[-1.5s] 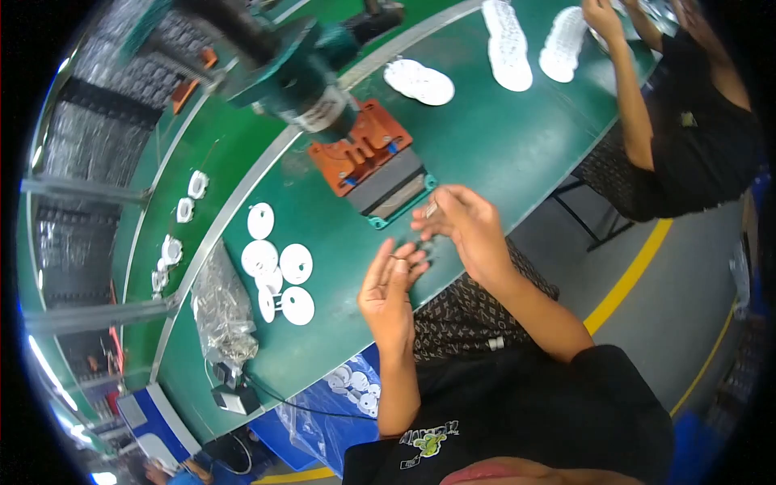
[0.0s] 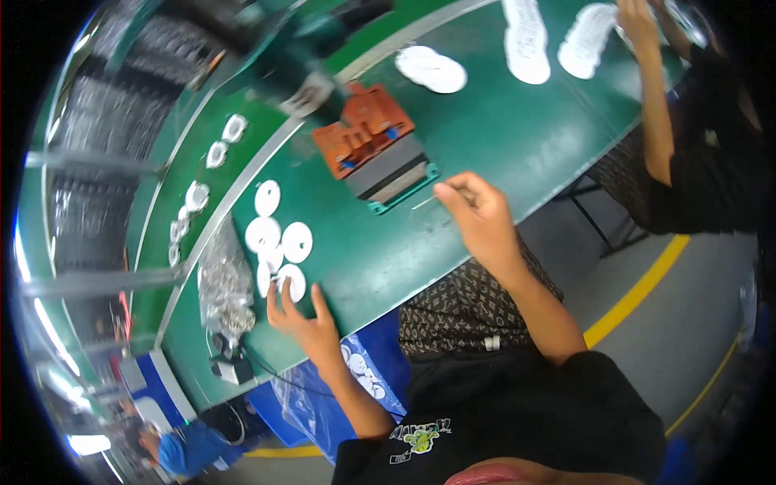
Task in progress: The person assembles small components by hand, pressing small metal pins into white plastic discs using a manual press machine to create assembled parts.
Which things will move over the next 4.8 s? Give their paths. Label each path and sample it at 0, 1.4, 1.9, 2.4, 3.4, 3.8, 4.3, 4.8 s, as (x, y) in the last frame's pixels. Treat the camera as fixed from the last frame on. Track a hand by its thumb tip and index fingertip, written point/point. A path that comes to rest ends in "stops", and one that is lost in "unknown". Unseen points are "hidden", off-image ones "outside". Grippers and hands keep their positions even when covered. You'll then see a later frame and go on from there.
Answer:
white plastic disc: (291, 283) (365, 247) (367, 247) (362, 245) (402, 218) (359, 159) (358, 116) (359, 118)
small metal pin: (423, 202) (399, 234) (398, 234) hidden hidden hidden hidden hidden
left hand: (312, 289)/(286, 281) (379, 229)/(359, 237) (381, 228)/(361, 236) (359, 234)/(357, 232) (382, 247)/(379, 229) (354, 188)/(351, 166) (368, 156)/(350, 132) (345, 169)/(339, 147)
right hand: (438, 190)/(439, 194) (404, 230)/(408, 227) (403, 232)/(407, 228) (386, 248)/(390, 226) (394, 231)/(387, 229) (397, 227)/(391, 237) (396, 230)/(391, 241) (398, 212)/(416, 173)

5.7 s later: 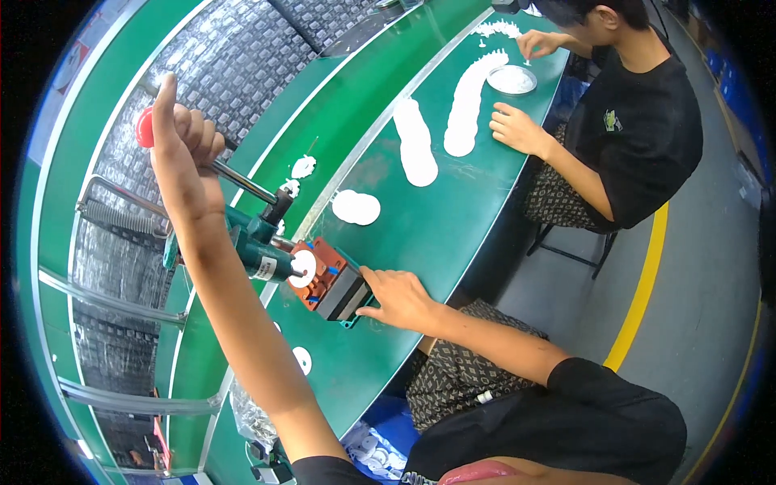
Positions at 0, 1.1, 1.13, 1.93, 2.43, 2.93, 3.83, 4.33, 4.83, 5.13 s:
white plastic disc: (301, 267) (301, 267) (301, 267) (303, 263) (310, 279) (346, 322) (375, 230) (377, 205) (372, 210) (372, 210)
press lever with red knob: (212, 165) (340, 249) (332, 245) (208, 150) stops
left hand: (167, 80)/(177, 128) (366, 226)/(362, 239) (374, 233)/(370, 249) (327, 277)/(300, 252) (322, 289)/(304, 267) (319, 328)/(344, 322) (348, 341)/(361, 326) (361, 337)/(371, 325) (349, 356)/(346, 350) (316, 370)/(294, 359)
right hand: (363, 313)/(367, 270) (362, 307)/(364, 275) (362, 309)/(363, 276) (363, 307)/(367, 266) (365, 302)/(367, 265) (365, 335)/(351, 297) (374, 251)/(389, 214) (377, 223)/(394, 200) (461, 275)/(449, 277) (464, 352)/(455, 350)

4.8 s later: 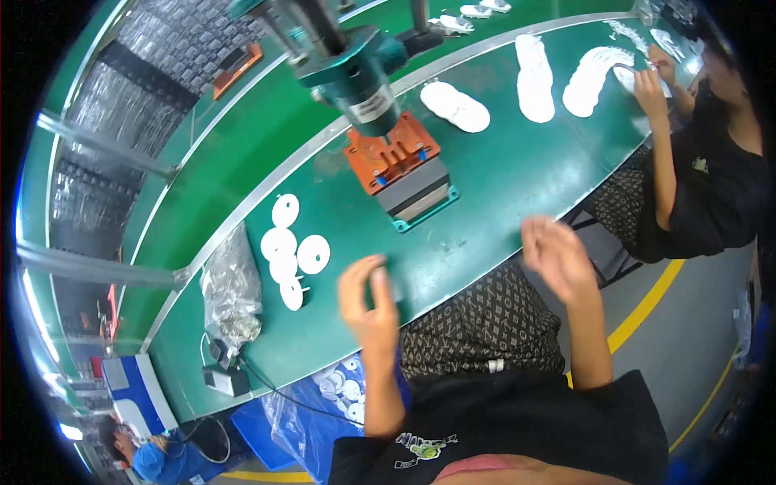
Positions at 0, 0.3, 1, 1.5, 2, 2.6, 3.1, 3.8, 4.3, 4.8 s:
white plastic disc: (313, 255) (313, 255) (357, 281) (425, 271) (426, 272) (421, 272) (414, 276) (408, 281) (395, 294) (396, 259)
small metal pin: hidden (488, 320) (473, 311) (427, 245) (422, 253) hidden hidden hidden hidden hidden
left hand: (378, 271)/(377, 262) (322, 275)/(300, 254) (341, 283)/(327, 269) (413, 269)/(406, 248) (425, 266)/(417, 246) (412, 273)/(409, 253) (400, 269)/(391, 251) (394, 270)/(382, 252) (378, 279)/(372, 264) (408, 276)/(383, 252)
right hand: (537, 227)/(522, 223) (496, 308)/(486, 302) (481, 300)/(470, 300) (432, 247)/(437, 244) (426, 255)/(438, 249) (414, 275)/(428, 272) (410, 271)/(425, 269) (404, 275)/(405, 238) (401, 285)/(410, 278) (398, 263)/(411, 262)

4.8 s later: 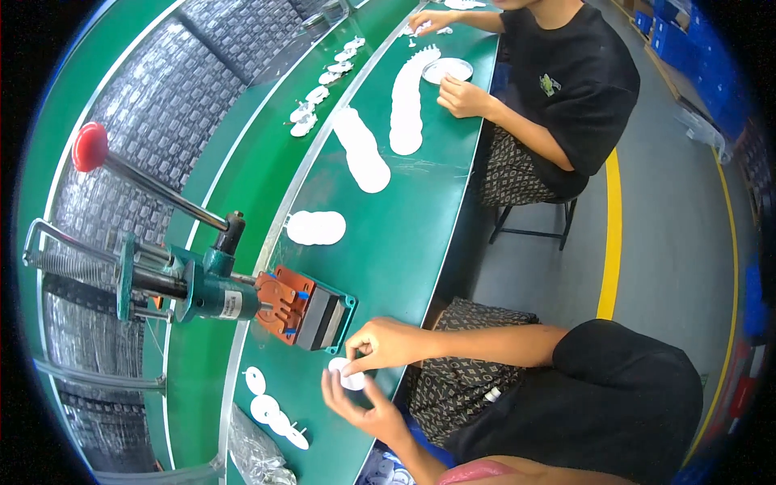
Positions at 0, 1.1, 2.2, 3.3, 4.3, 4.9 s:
white plastic disc: (348, 372) (295, 342) (273, 295) (268, 304) stops
press lever with red knob: (145, 182) (145, 182) (145, 182) (160, 181) (303, 271) (200, 214)
left hand: (364, 379)/(334, 373) (314, 352)/(301, 338) (292, 313)/(275, 306) (138, 129)/(134, 141) (367, 258)/(352, 262) (294, 304)/(264, 295)
right hand: (348, 375)/(361, 366) (357, 341)/(377, 353) (353, 342)/(373, 352) (345, 333)/(326, 278) (349, 302)/(324, 268) (345, 328)/(331, 278)

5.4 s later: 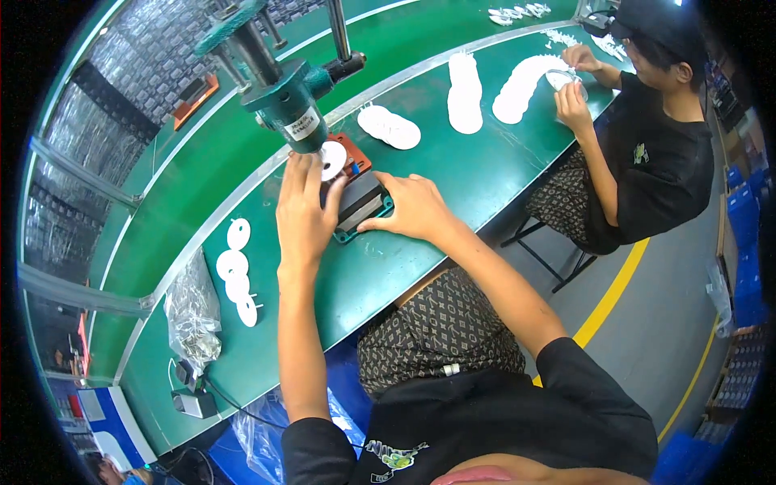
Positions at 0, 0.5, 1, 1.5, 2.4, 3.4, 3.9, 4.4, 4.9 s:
white plastic disc: (329, 160) (362, 210) (425, 134) (413, 139) stops
white plastic disc: (239, 233) (239, 233) (239, 233) (239, 233) (239, 233) (345, 260) (355, 261) stops
small metal pin: hidden hidden hidden hidden hidden (412, 221) (386, 253) (381, 254) hidden
left hand: (337, 185)/(320, 156) (345, 208)/(350, 219) (357, 210)/(370, 205) (396, 230)/(400, 229) (261, 223)/(244, 214) (347, 242)/(354, 240) (368, 247)/(366, 238) (366, 247)/(365, 237) (361, 246)/(364, 230)
right hand: (363, 231)/(376, 173) (363, 237)/(368, 178) (417, 154)/(440, 116) (410, 158)/(425, 128) (466, 157)/(455, 153) (411, 202)/(389, 216) (386, 253)/(376, 225) (381, 255)/(373, 230) (376, 266)/(370, 230)

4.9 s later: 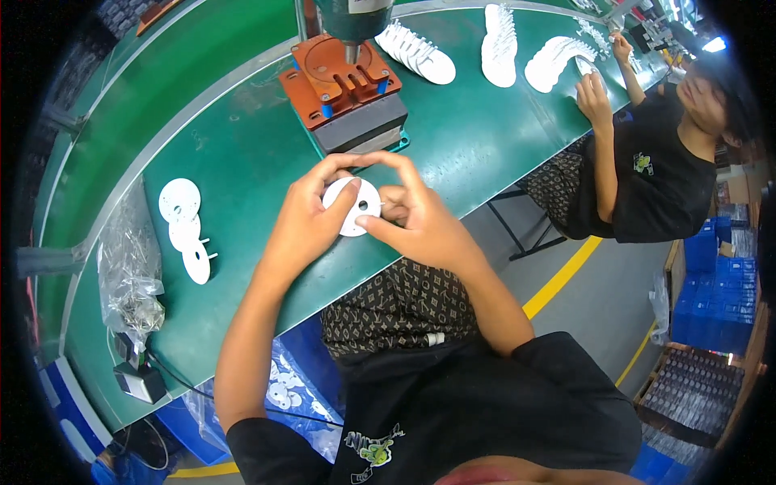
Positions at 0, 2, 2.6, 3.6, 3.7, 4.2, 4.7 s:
white plastic disc: (352, 206) (311, 77) (394, 50) stops
left hand: (359, 188)/(363, 167) (322, 100)/(316, 81) unknown
right hand: (375, 216)/(372, 169) (372, 58)/(358, 78) (368, 53)/(348, 80) (357, 60)/(348, 89) (352, 62)/(347, 91) (361, 59)/(352, 89) (370, 69)/(361, 86)

